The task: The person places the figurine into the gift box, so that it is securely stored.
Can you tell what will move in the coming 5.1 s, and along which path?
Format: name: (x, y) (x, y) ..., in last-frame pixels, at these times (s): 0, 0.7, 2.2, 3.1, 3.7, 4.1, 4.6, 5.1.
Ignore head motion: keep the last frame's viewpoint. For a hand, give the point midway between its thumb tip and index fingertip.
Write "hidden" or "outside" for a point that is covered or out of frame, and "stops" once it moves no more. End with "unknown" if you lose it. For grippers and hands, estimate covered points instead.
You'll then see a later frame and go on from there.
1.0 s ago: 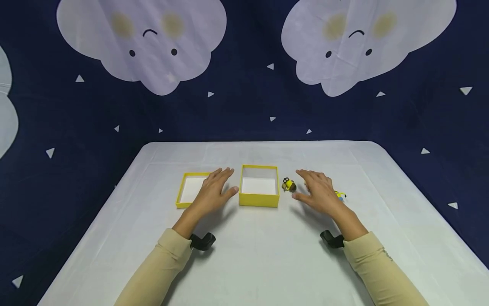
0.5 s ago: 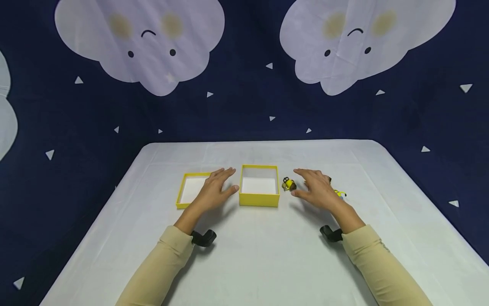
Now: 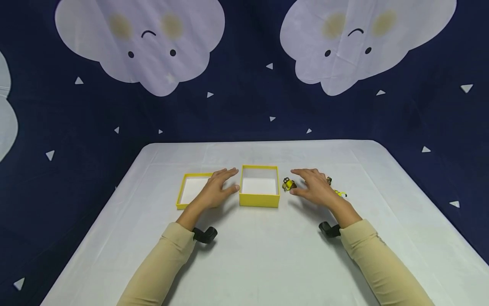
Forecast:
yellow minion figurine in dark outfit: (290, 184) (290, 184) (290, 184) (290, 185) (292, 183) (294, 176) (291, 171) (279, 172)
right hand: (292, 180) (289, 182) (289, 183) (290, 185) (292, 183) (295, 177) (290, 171) (278, 171)

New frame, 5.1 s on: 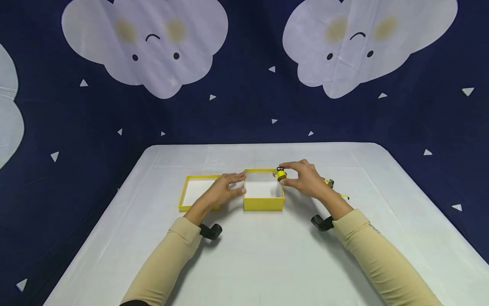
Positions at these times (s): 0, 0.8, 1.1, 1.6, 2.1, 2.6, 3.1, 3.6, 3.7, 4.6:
yellow minion figurine in dark outfit: (281, 174) (276, 175) (271, 175) (267, 175) (265, 177) (261, 179) (258, 184) (256, 186) (255, 186) (254, 190)
right hand: (280, 174) (275, 175) (270, 175) (267, 175) (264, 177) (262, 179) (257, 184) (254, 186) (254, 187) (253, 190)

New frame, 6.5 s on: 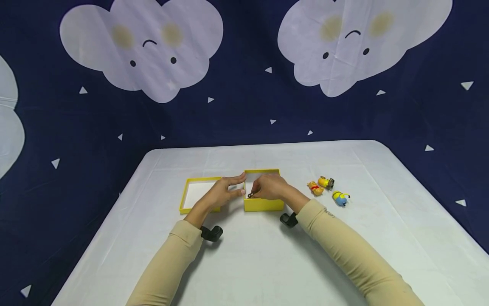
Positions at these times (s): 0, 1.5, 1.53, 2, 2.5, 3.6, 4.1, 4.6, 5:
right hand: (252, 198) (251, 190) (251, 190) (253, 186) (260, 181) (291, 172) (308, 172) (323, 176) (333, 180)

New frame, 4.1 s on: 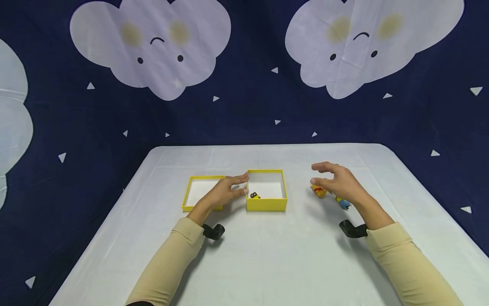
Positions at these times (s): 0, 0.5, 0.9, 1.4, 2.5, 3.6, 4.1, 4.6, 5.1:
yellow minion figurine in blue overalls: (344, 203) (344, 203) (344, 203) (344, 203) (343, 201) (336, 200) (330, 200) (325, 199) (322, 199)
right hand: (312, 174) (327, 178) (337, 183) (345, 191) (349, 201) (339, 199) (332, 198) (326, 197) (323, 199)

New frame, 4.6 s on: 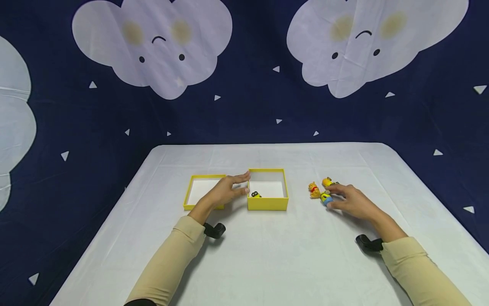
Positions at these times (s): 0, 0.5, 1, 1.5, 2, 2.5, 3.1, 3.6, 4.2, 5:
yellow minion figurine in blue overalls: (326, 198) (323, 198) (324, 198) (323, 196) (319, 191) (311, 187) (301, 184) (293, 181) (285, 182) (276, 187)
right hand: (327, 197) (324, 199) (324, 198) (324, 195) (318, 191) (311, 187) (301, 184) (292, 182) (283, 181) (275, 187)

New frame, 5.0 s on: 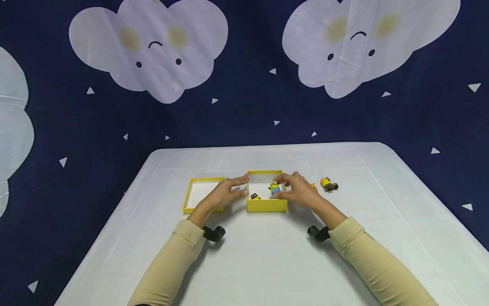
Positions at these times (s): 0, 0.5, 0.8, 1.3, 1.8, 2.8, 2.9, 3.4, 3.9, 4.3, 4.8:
yellow minion figurine in blue overalls: (275, 189) (274, 190) (273, 191) (272, 193) (272, 194) (272, 195) (272, 195) (271, 196) stops
right hand: (274, 189) (273, 190) (273, 191) (273, 194) (272, 196) (271, 196) (271, 196) (271, 197) (272, 199) (271, 198) (268, 197)

